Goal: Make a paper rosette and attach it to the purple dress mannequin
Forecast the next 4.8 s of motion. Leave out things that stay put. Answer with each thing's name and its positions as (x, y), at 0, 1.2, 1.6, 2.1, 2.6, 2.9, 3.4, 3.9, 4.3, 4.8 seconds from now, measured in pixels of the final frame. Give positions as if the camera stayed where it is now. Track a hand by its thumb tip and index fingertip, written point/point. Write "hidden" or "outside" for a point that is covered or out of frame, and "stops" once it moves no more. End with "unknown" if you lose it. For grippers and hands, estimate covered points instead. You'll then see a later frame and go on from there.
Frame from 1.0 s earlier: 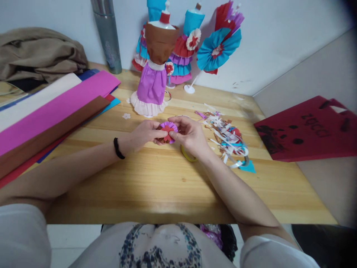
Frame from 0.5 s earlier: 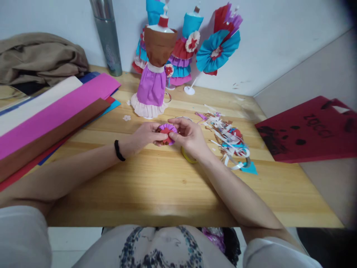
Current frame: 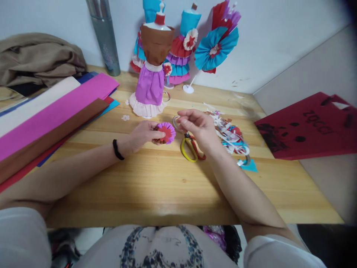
purple, brown and red paper rosette: (166, 133) (163, 122) (155, 96) (158, 113) (163, 131) (164, 130) (166, 130) stops
small white paper flower: hidden (144, 135) (144, 135) (154, 136) (169, 139) (167, 134) stops
left hand: (167, 137)/(168, 138) (163, 123)/(163, 126) (155, 97)/(154, 103) (155, 116)/(154, 119) (169, 133)/(168, 134) (170, 132)/(168, 133) (171, 133)/(171, 134) (170, 133)/(170, 134) stops
right hand: (176, 122)/(176, 117) (170, 126)/(171, 121) (157, 138)/(155, 136) (150, 137)/(149, 139) (167, 138)/(170, 131) (165, 133)/(165, 129) (167, 132)/(168, 129) (173, 125)/(175, 120) (164, 134)/(166, 121) (164, 135)/(166, 123)

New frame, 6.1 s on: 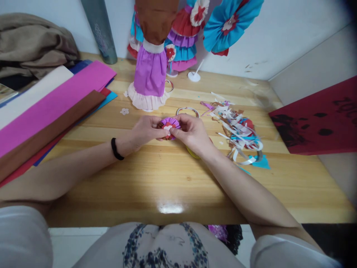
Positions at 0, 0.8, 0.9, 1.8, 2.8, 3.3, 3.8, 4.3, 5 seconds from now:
purple, brown and red paper rosette: (169, 128) (168, 130) (168, 130) (168, 130) (156, 140) stops
small white paper flower: (168, 130) (167, 131) (167, 132) (167, 130) (156, 138) stops
thin roll of white tape: (187, 114) (187, 114) (187, 114) (187, 114) (187, 114) (187, 115) (182, 111) (176, 118) (178, 110)
left hand: (171, 132)/(173, 131) (167, 136)/(169, 135) (167, 135)/(168, 135) (169, 134)/(172, 132) (153, 124)/(143, 133) (138, 104)/(126, 116) (156, 121)/(155, 125) (158, 120)/(162, 118) (161, 117)/(158, 123)
right hand: (167, 131)/(166, 125) (168, 133)/(166, 127) (168, 132)/(166, 127) (165, 131)/(166, 126) (172, 128)/(171, 124) (200, 110)/(194, 111) (184, 120)/(185, 122) (189, 120)/(187, 121) (191, 117)/(187, 115)

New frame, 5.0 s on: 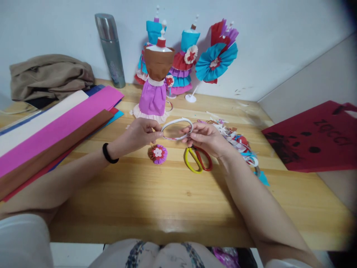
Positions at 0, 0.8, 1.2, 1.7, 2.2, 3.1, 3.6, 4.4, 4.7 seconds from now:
thin roll of white tape: (177, 130) (173, 137) (172, 133) (169, 135) (170, 135) (172, 128) stops
left hand: (163, 134)/(160, 139) (163, 134)/(162, 134) (160, 127)/(163, 125) (163, 132)/(161, 137) (160, 131)/(162, 129) (157, 126)/(163, 124) (157, 129)/(161, 125) (159, 132)/(157, 129) (161, 130)/(159, 132)
right hand: (189, 135)/(186, 133) (181, 140)/(179, 144) (183, 142)/(181, 142) (182, 143)/(174, 133) (180, 142)/(179, 145) (181, 138)/(179, 140) stops

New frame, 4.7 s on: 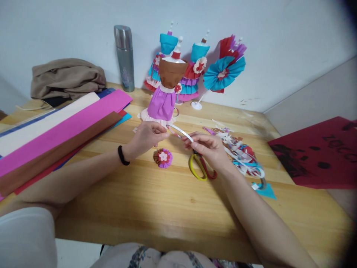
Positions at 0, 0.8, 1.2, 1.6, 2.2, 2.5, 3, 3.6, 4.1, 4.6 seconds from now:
thin roll of white tape: (180, 133) (183, 132) (184, 132) (182, 134) (181, 132) (179, 136) (182, 139) (182, 143) (180, 146) (180, 146)
left hand: (169, 134)/(166, 136) (163, 129)/(162, 131) (160, 128)/(160, 132) (165, 124)/(168, 121) (168, 131)/(170, 132) (168, 131)/(174, 129) (172, 137)/(175, 139) (176, 137)/(178, 136) (177, 138)/(176, 144) (176, 142)/(173, 149)
right hand: (190, 144)/(186, 146) (193, 142)/(190, 143) (195, 142)/(191, 143) (192, 144)/(189, 147) (188, 141)/(187, 145) (190, 145)/(186, 146) (189, 143)/(184, 137) (188, 144)/(186, 146) (185, 146)/(184, 148) (188, 148)/(182, 153)

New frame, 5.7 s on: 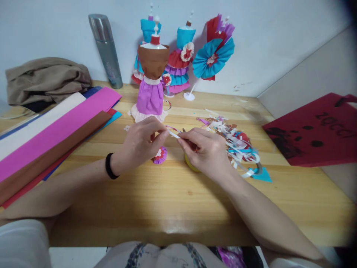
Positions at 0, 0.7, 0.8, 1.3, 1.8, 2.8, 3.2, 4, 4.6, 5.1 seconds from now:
thin roll of white tape: (173, 133) (173, 133) (173, 135) (175, 130) (183, 125) (188, 117) (191, 122) (190, 120) (184, 130) (184, 130)
scissors with yellow and red handles: (195, 159) (195, 159) (195, 159) (195, 159) (215, 137) (204, 141) (205, 141) (201, 140) (203, 149) (204, 148)
left hand: (167, 131)/(166, 136) (167, 135)/(165, 141) (168, 137)/(167, 142) (167, 131)/(162, 136) (178, 123)/(177, 129) (182, 118)/(181, 123) (185, 123)/(184, 127) (183, 123)/(181, 129) unknown
right hand: (180, 139)/(175, 142) (179, 138)/(173, 139) (178, 138)/(173, 140) (193, 138)/(195, 139) (206, 142)/(205, 130) (204, 137)/(194, 142) (204, 135)/(193, 140) (193, 141)/(192, 141) (197, 149)/(199, 145) (200, 149)/(204, 147)

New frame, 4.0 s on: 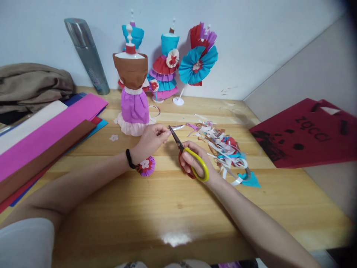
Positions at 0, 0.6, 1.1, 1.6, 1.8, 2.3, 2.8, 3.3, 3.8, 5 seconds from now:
thin roll of white tape: (176, 130) (171, 140) stops
scissors with yellow and red handles: (186, 154) (191, 160) (193, 157) (196, 164) stops
small snippet of tape: hidden hidden (168, 135) (175, 138) (175, 135) (174, 132) (177, 132) (176, 130) (173, 131) (172, 130)
right hand: (179, 153)/(180, 151) (185, 159)/(188, 153) (190, 158)/(194, 154) (175, 140)/(169, 136) (175, 136)/(174, 140) (177, 134)/(176, 137) (179, 133)/(179, 137) (181, 132)/(175, 134) (180, 135)/(167, 135) (184, 131)/(178, 126)

